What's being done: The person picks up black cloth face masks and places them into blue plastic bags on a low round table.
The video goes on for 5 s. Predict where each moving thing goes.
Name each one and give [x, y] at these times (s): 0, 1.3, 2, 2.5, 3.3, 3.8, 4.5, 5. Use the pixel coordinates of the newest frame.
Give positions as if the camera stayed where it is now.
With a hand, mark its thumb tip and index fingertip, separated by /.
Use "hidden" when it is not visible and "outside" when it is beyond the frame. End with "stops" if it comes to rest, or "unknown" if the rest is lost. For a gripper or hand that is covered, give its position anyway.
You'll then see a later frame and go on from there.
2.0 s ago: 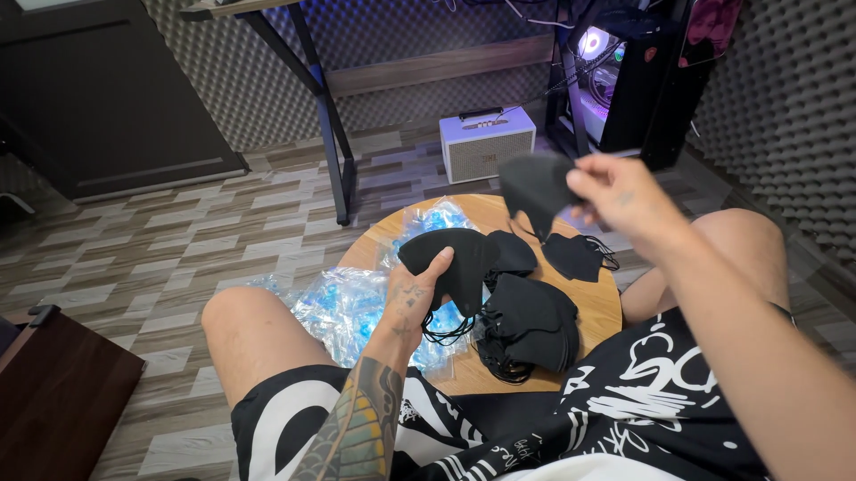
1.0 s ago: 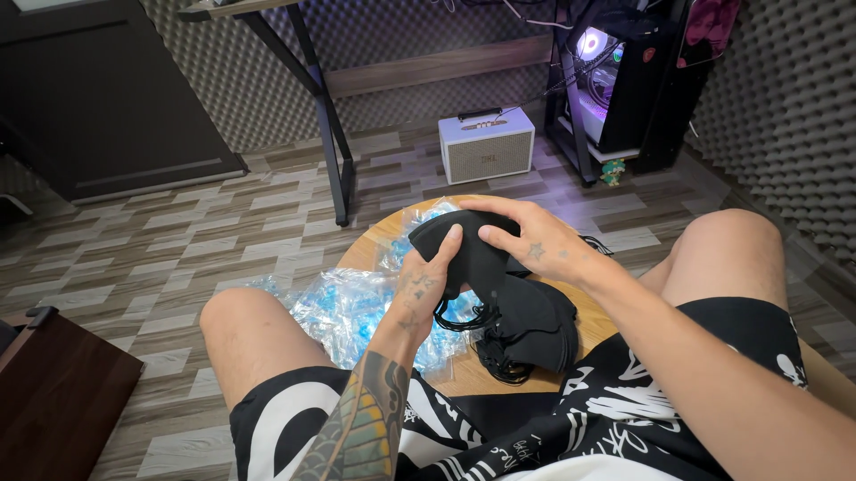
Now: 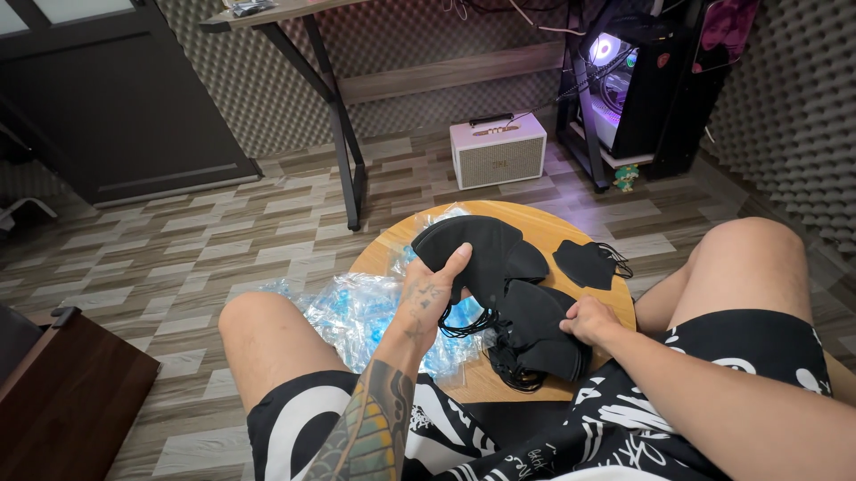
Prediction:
stack of black cloth face masks: [464, 250] [469, 261] [482, 245] [465, 243] [464, 249] [462, 249] [478, 253] [488, 256]
black cloth face mask: [538, 311] [547, 195] [491, 243] hidden hidden hidden hidden hidden
black cloth face mask: hidden hidden hidden [553, 319] [553, 319] [550, 306] [551, 215] [502, 246]
left hand: [477, 238]/[464, 237] [481, 245]/[466, 248] [478, 223]/[482, 236] [468, 236]/[457, 237] [467, 240]/[456, 237] [467, 241]/[455, 241] [488, 244]/[476, 246] [456, 189]/[486, 216]
right hand: [557, 327]/[567, 317] [577, 178]/[569, 173] [507, 223]/[502, 207] [562, 264]/[566, 257] [565, 336]/[576, 274] [564, 321]/[575, 288] [516, 178]/[521, 222] [518, 220]/[524, 215]

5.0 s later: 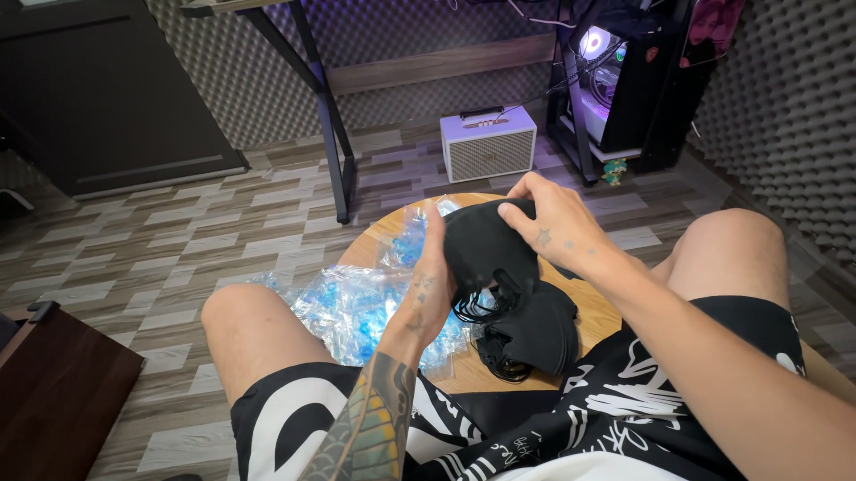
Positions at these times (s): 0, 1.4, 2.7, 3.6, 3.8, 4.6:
stack of black cloth face masks: [475, 246] [466, 237] [456, 233] [472, 242] [468, 239] [472, 232]
black cloth face mask: [539, 329] [537, 327] [542, 253] [479, 238] [477, 236] hidden
left hand: [442, 178]/[474, 207] [469, 223]/[458, 225] [455, 222]/[447, 226] [422, 174]/[454, 200] [478, 217]/[481, 229] [482, 229]/[470, 224]
right hand: [506, 211]/[512, 207] [548, 317]/[565, 307] [546, 225]/[543, 209] [489, 206]/[490, 205] [486, 204]/[491, 192] [543, 186]/[520, 189]

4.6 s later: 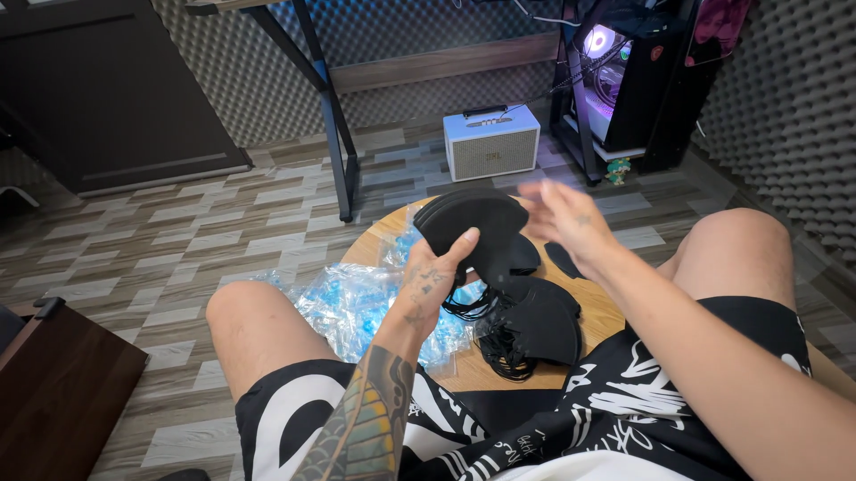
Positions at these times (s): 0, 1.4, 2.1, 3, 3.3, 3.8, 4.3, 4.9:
black cloth face mask: [542, 318] [538, 264] [494, 240] [488, 232] hidden hidden hidden hidden
black cloth face mask: hidden hidden [543, 322] [543, 322] [543, 322] [543, 322] [541, 318] [543, 293]
left hand: [485, 226]/[474, 221] [472, 232]/[460, 226] [490, 231]/[489, 230] [508, 224]/[497, 222] [496, 229]/[486, 221] [475, 221]/[465, 218] [472, 221]/[461, 220] [468, 223]/[459, 218]
right hand: [546, 184]/[523, 187] [544, 243]/[552, 229] [488, 210]/[488, 202] [492, 190]/[483, 186] [534, 262]/[534, 272] [546, 326]/[577, 298] [555, 321]/[564, 317] [550, 286]/[561, 277]

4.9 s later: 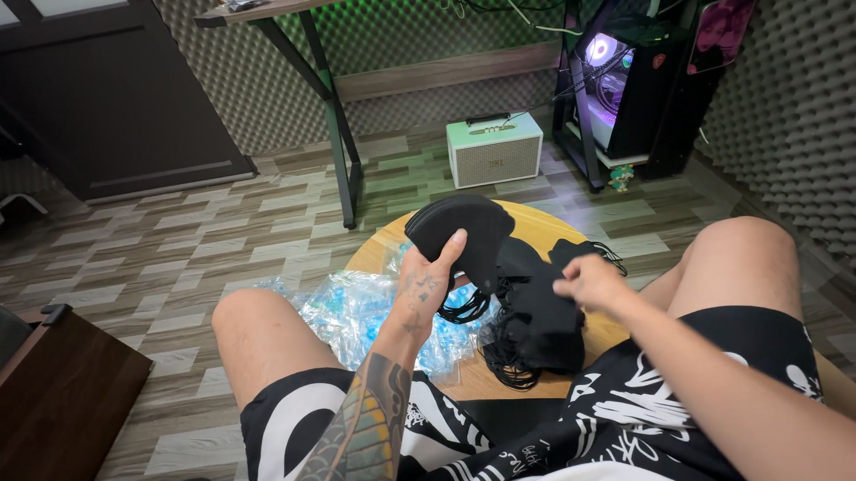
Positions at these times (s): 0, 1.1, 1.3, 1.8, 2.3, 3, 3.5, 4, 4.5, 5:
stack of black cloth face masks: [464, 232] [487, 244] [480, 238] [481, 231] [472, 235] [472, 234] [482, 237] [488, 228] [510, 211] [506, 225]
black cloth face mask: [544, 297] [494, 243] hidden hidden hidden hidden hidden hidden hidden hidden
black cloth face mask: hidden [545, 326] [545, 326] [545, 326] [544, 324] [518, 244] [525, 245] [510, 227] hidden hidden
left hand: [470, 227]/[462, 222] [506, 229]/[498, 225] [486, 231]/[478, 228] [482, 226]/[476, 214] [472, 233]/[466, 222] [468, 228]/[458, 223] [490, 223]/[495, 227] [490, 196]/[482, 222] [511, 179]/[509, 190] [484, 145]/[507, 150]
right hand: [552, 290]/[563, 281] [487, 220]/[494, 209] [539, 187]/[538, 188] [547, 332]/[585, 302] [559, 326]/[570, 326] [516, 213]/[506, 227] [502, 216]/[500, 201] [525, 168]/[528, 154] [511, 196]/[508, 198] [505, 188]/[488, 208]

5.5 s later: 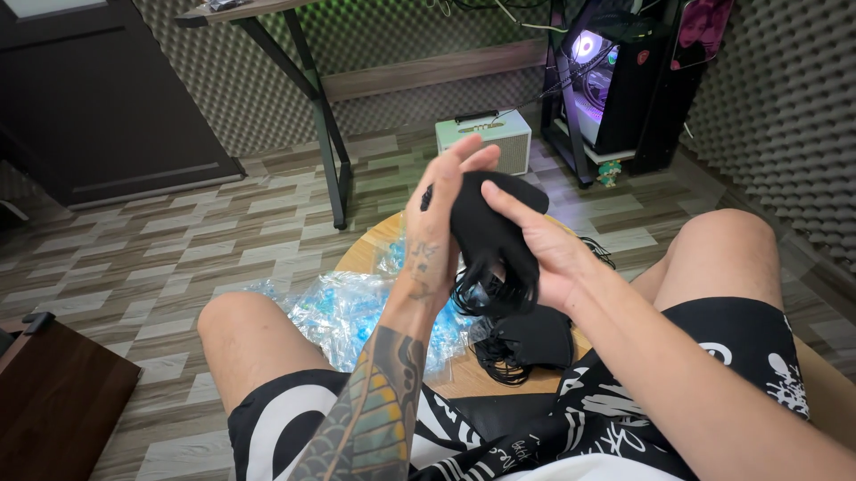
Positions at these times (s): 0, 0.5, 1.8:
stack of black cloth face masks: [494, 224] [557, 229] [547, 256]
left hand: [455, 153]/[481, 138] [399, 298]/[385, 298] [375, 325]/[360, 334]
right hand: [479, 185]/[464, 206] [549, 201]/[557, 219] [547, 234]/[547, 251]

